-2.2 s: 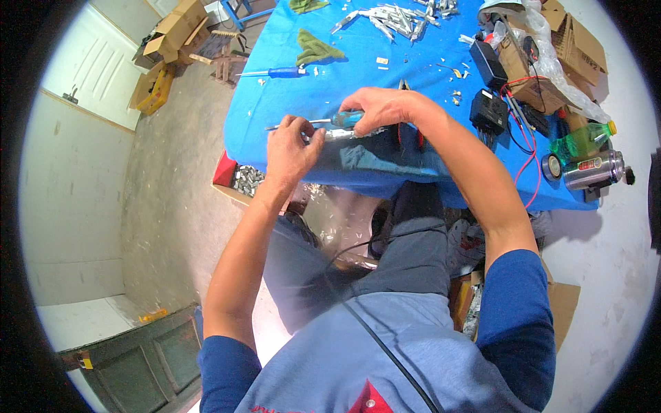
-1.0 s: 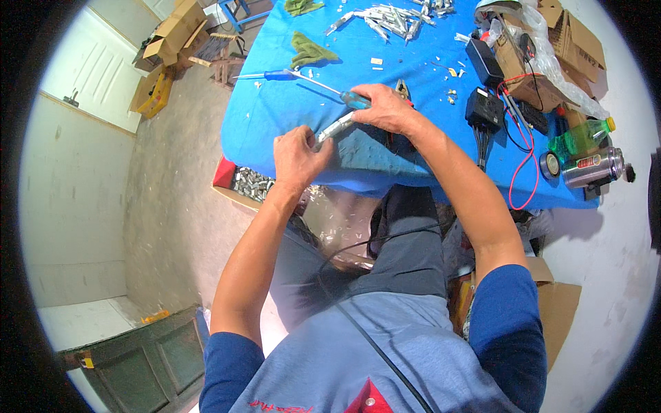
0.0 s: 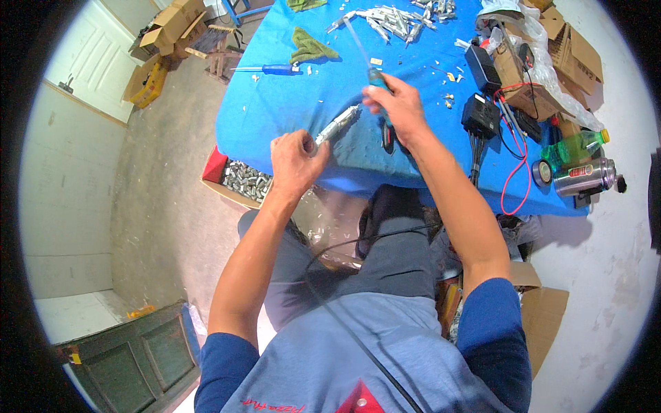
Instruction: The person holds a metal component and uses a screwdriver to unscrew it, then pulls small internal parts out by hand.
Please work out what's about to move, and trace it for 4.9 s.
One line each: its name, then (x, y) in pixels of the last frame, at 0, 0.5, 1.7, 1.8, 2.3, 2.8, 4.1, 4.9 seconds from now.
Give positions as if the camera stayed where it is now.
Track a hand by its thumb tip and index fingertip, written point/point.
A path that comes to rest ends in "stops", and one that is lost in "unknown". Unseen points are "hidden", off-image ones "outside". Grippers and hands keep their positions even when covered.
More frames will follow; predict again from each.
teal-handled screwdriver: (372, 70) (406, 179) (397, 190) (398, 189) (395, 189) (390, 189) (361, 197) (390, 188)
right hand: (371, 92)/(366, 86) (420, 206)/(415, 177) (413, 213)/(407, 190) (413, 211)/(408, 189) (411, 211)/(405, 188) (407, 209)/(399, 189) (375, 218)/(368, 200) (386, 218)/(385, 200)

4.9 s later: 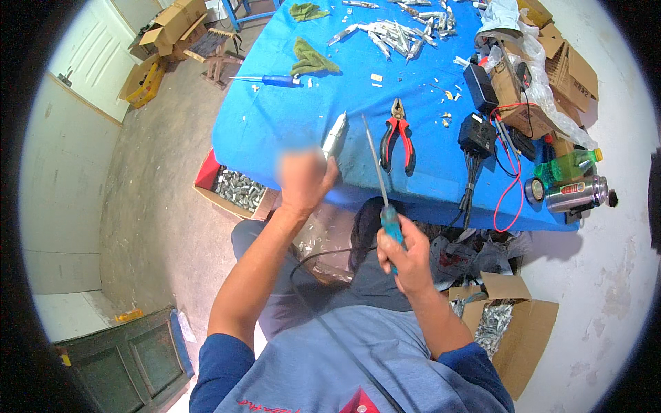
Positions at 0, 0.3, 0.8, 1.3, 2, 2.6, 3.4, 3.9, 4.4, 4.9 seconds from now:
teal-handled screwdriver: (386, 204) (349, 145) (340, 150) (346, 148) (377, 101) (398, 204) (394, 191) (383, 198) stops
long silver metal component: (332, 140) (339, 154) (331, 177) (355, 178) (333, 148) (338, 142) (334, 135) (334, 133) (337, 135) (335, 129)
left hand: (330, 160)/(316, 171) (342, 174)/(328, 184) (341, 202)/(328, 207) (327, 167)/(312, 160) (326, 162)/(319, 151) (331, 159)/(323, 152) (331, 155)/(320, 155) stops
right hand: (382, 234)/(381, 216) (340, 169)/(341, 162) (344, 183)/(338, 166) (372, 175)/(351, 155) (384, 126)/(384, 102) (411, 228)/(407, 205) (409, 212)/(402, 192) (393, 220)/(389, 194) (402, 214)/(387, 199) (392, 218)/(391, 196)

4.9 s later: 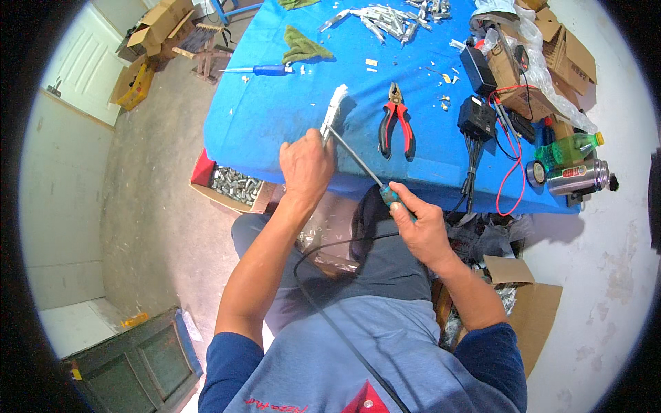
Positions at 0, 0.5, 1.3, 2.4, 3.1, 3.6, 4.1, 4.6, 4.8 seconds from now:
teal-handled screwdriver: (382, 186) (387, 191) (383, 182) (388, 185) (387, 182) (393, 178) (389, 178) (392, 169) (405, 185)
right hand: (394, 206)/(392, 183) (407, 203)/(394, 191) (391, 205)/(392, 184) (405, 204)/(398, 184) (407, 195)/(396, 183) (408, 194)/(399, 177) (395, 197)/(396, 171) (401, 185)/(397, 164) (418, 196)/(412, 198)

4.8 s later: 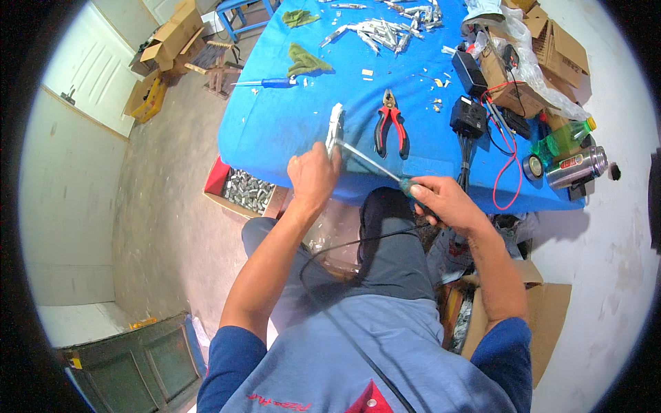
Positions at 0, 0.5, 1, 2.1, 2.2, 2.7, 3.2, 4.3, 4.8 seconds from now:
teal-handled screwdriver: (400, 181) (354, 136) (341, 137) (372, 108) (394, 143) (403, 178) (403, 171) (406, 146) (406, 158)
long silver metal component: (333, 131) (346, 150) (341, 161) (319, 140) (321, 138) (328, 139) stops
left hand: (335, 150)/(322, 160) (348, 172)/(333, 175) (324, 179)/(311, 175) (316, 154)/(302, 158) (320, 151)/(305, 155) (326, 150)/(311, 154) (326, 150)/(310, 155) stops
right hand: (412, 189)/(408, 194) (342, 163)/(351, 160) (355, 168)/(345, 161) (381, 132)/(382, 118) (408, 163)/(408, 136) (418, 199)/(415, 173) (419, 189)/(411, 165) (427, 161)/(409, 140) (423, 162)/(410, 157)

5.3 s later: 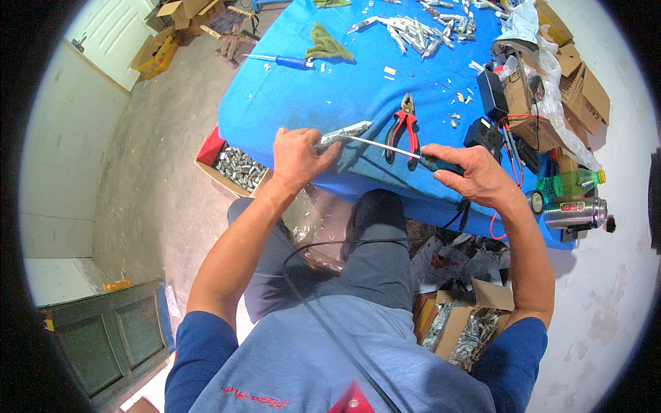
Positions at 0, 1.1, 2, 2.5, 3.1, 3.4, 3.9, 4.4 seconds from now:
teal-handled screwdriver: (419, 157) (410, 148) (401, 164) (395, 154) (395, 163) (393, 156) (384, 168) (389, 184)
long silver metal component: (339, 135) (335, 133) (334, 130) (332, 130) (330, 129) (331, 129) (329, 125) (332, 136)
left hand: (336, 146)/(313, 151) (336, 144)/(312, 150) (331, 146)/(310, 147) (327, 148)/(311, 150) (327, 146)/(309, 146) (328, 145)/(309, 147) (326, 141)/(309, 146) (329, 159)/(313, 162)
right hand: (439, 177)/(426, 152) (429, 164)/(419, 150) (415, 179)/(409, 163) (413, 167)/(402, 151) (411, 177)/(403, 160) (413, 169)/(403, 154) (401, 178)/(395, 166) (406, 193)/(396, 183)

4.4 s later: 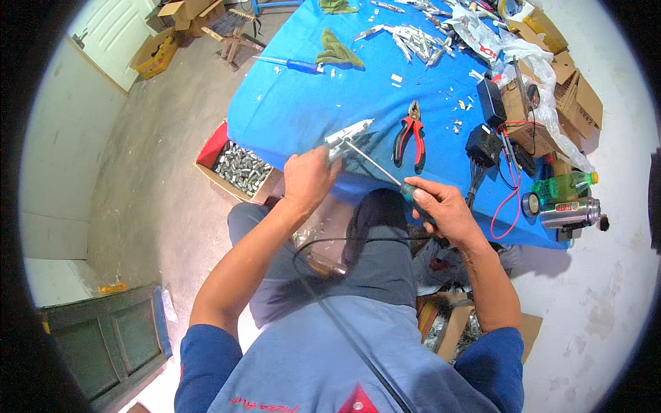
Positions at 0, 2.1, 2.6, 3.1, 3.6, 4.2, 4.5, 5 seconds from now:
teal-handled screwdriver: (401, 185) (433, 124) stops
long silver metal component: (342, 138) (389, 273) (398, 284) (388, 289) (383, 290) (381, 279) (381, 279) (387, 290)
crumpled silver metal strip: hidden (424, 303) (423, 315) (404, 324) (409, 304) (394, 333) hidden hidden
left hand: (338, 161)/(323, 164) (390, 281)/(383, 287) (396, 289)/(388, 300) (386, 295)/(378, 302) (387, 296)/(379, 301) (389, 286)/(380, 295) (383, 285)/(371, 300) (385, 279)/(383, 302)
right hand: (415, 193)/(405, 184) (398, 278)/(387, 263) (409, 305)/(408, 271) (398, 303)/(393, 296) (397, 302)/(405, 293) (392, 310)/(387, 305) (475, 313)/(479, 307) (425, 289)/(423, 277)

